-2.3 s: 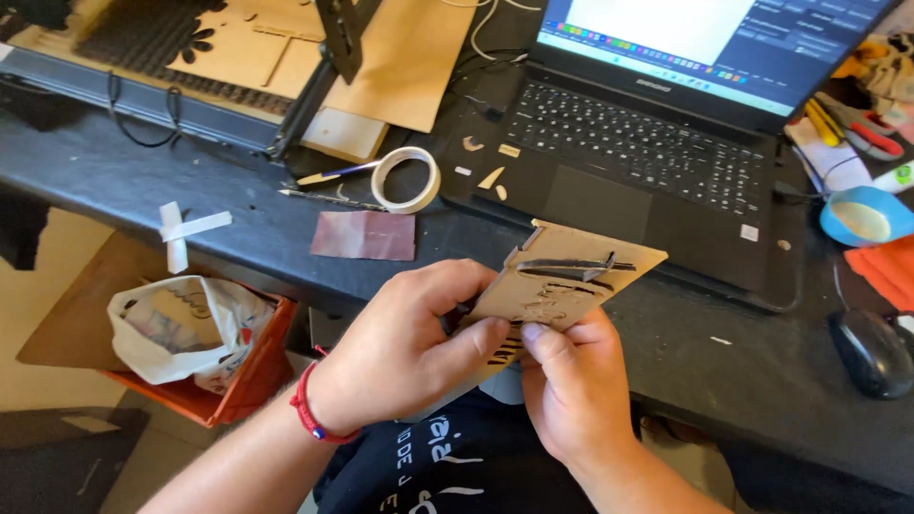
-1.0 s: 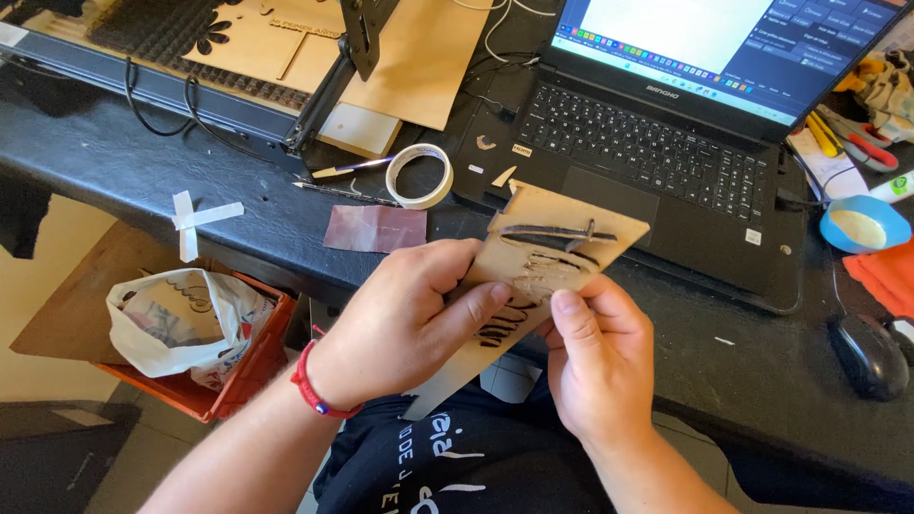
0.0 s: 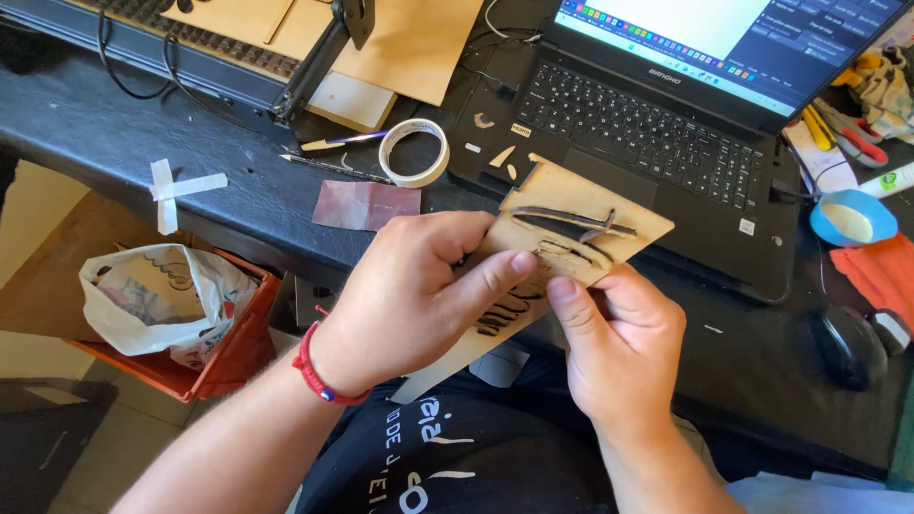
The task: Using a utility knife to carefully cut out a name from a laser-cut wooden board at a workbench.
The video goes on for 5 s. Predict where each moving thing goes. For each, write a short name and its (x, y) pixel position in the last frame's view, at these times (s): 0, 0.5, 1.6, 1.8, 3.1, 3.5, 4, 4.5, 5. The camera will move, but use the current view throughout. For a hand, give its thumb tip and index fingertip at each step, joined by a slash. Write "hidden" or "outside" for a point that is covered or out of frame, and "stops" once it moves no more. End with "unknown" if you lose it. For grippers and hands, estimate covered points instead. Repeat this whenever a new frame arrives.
laser-cut wooden name board: (488, 308) (485, 311) (520, 307) (476, 319) (504, 273) (494, 259) stops
yellow utility knife: (817, 130) (817, 130) (817, 130) (817, 130) hidden hidden hidden (724, 305) (734, 310)
left hand: (530, 259)/(488, 286) (517, 255)/(517, 269) (533, 281)/(505, 295) (497, 301)/(481, 283) (553, 321)/(549, 280) (537, 301)/(535, 265) (541, 299)/(536, 263) (546, 299)/(537, 266) (550, 300)/(540, 266)
right hand: (557, 280)/(550, 260) (556, 284)/(553, 245) (671, 273)/(650, 263) (673, 323)/(660, 308) (790, 135)/(837, 134) unknown

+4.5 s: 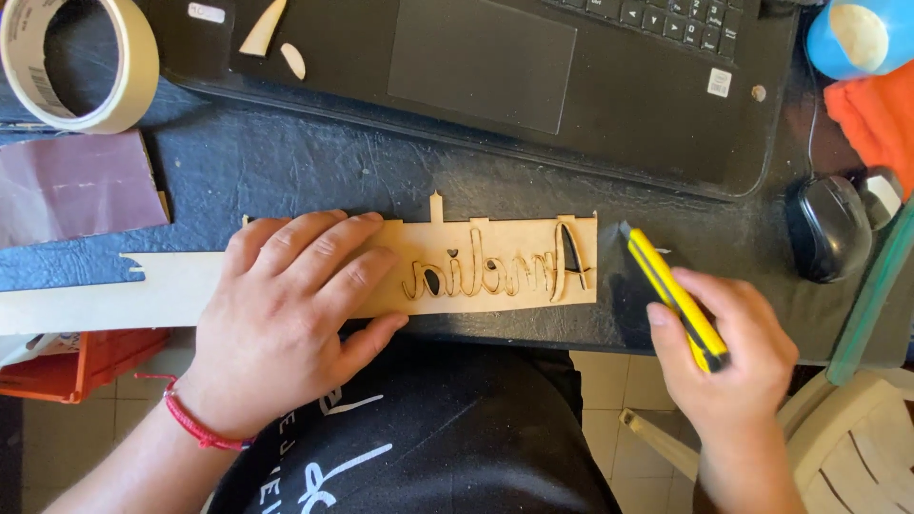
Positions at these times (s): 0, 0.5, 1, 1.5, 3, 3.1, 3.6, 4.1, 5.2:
laser-cut wooden name board: (297, 271) (299, 277) (295, 282) (325, 287) (311, 285) stops
yellow utility knife: (676, 298) (691, 323) (733, 403) (749, 325) (585, 341) (585, 340) (580, 342) (580, 346) (631, 353)
left hand: (408, 310)/(385, 257) (414, 312)/(388, 259) (412, 311)/(407, 259) (420, 305)/(424, 250) stops
right hand: (658, 306)/(684, 279) (738, 361)/(703, 300) (711, 421)/(756, 382) (736, 310)/(737, 280) (556, 284)/(555, 290) (557, 283)/(556, 290) (555, 282)/(551, 293) (554, 283)/(547, 295) (592, 297)/(605, 303)

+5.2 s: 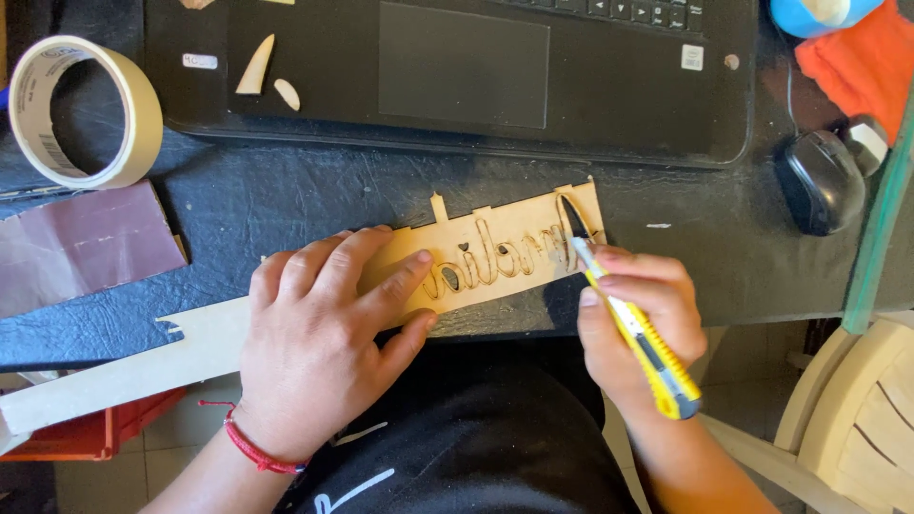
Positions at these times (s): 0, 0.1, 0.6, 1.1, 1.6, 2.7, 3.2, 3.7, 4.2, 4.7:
laser-cut wooden name board: (326, 304) (324, 306) (312, 309) (322, 295) (326, 316) (351, 309) (347, 314) (340, 311) (319, 318) (287, 302)
yellow utility knife: (638, 331) (682, 325) (702, 238) (705, 240) (705, 240) (705, 240) (705, 240) (705, 240) (696, 247) (795, 273)
left hand: (431, 310)/(421, 259) (430, 313)/(422, 261) (409, 337)/(402, 254) (403, 285)/(418, 260) (494, 317)/(521, 285) (517, 293)/(512, 281) (520, 297)/(503, 295) (517, 299)/(495, 298) (501, 254)/(472, 263) (382, 344)/(373, 269)
right hand: (593, 282)/(606, 286) (634, 280)/(650, 282) (739, 251)/(706, 221) (629, 264)/(609, 235) (597, 277)/(597, 265) (533, 273)/(687, 194) (522, 270)/(661, 217) (536, 275)/(627, 228) (739, 270)/(705, 234) (803, 297)/(769, 292)

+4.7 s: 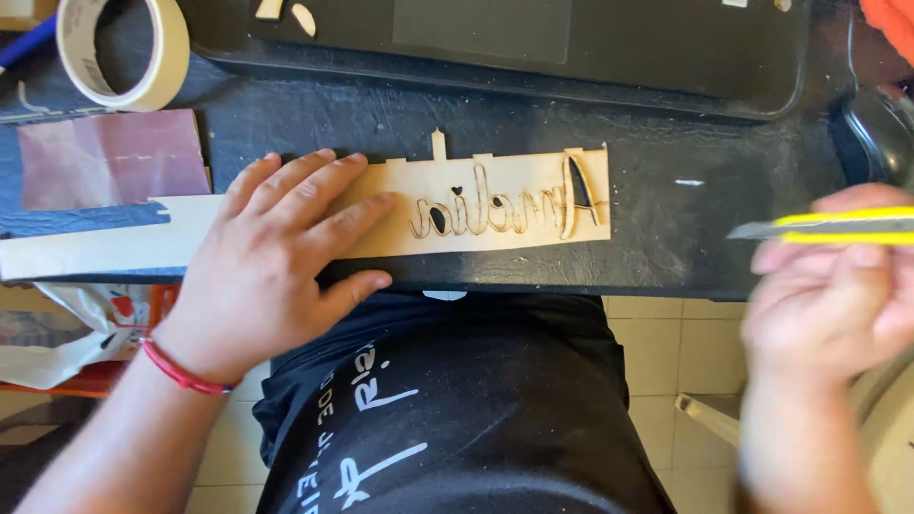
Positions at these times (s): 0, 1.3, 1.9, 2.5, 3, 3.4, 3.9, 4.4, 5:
laser-cut wooden name board: (297, 218) (296, 205) (297, 204) (297, 204) (297, 205) (297, 203) (288, 211) (280, 248) (552, 273)
yellow utility knife: (850, 227) (591, 273) (592, 270) (595, 274) (593, 283) (595, 283) (799, 233) (782, 213) (740, 202)
left hand: (389, 273)/(384, 195) (384, 239)/(381, 189) (383, 241)/(383, 188) (383, 238)/(382, 188) (383, 238)/(382, 188) (383, 236)/(382, 185) (392, 272)/(398, 197) (331, 258)/(317, 221) (452, 256)/(468, 230)
right hand: (856, 247)/(816, 246) (528, 222)/(566, 213) (530, 220)/(566, 213) (531, 224)/(567, 218) (531, 229)/(564, 228) (532, 231)/(568, 228) (799, 232)/(803, 217) (822, 241)/(832, 190) (542, 327)/(636, 185)

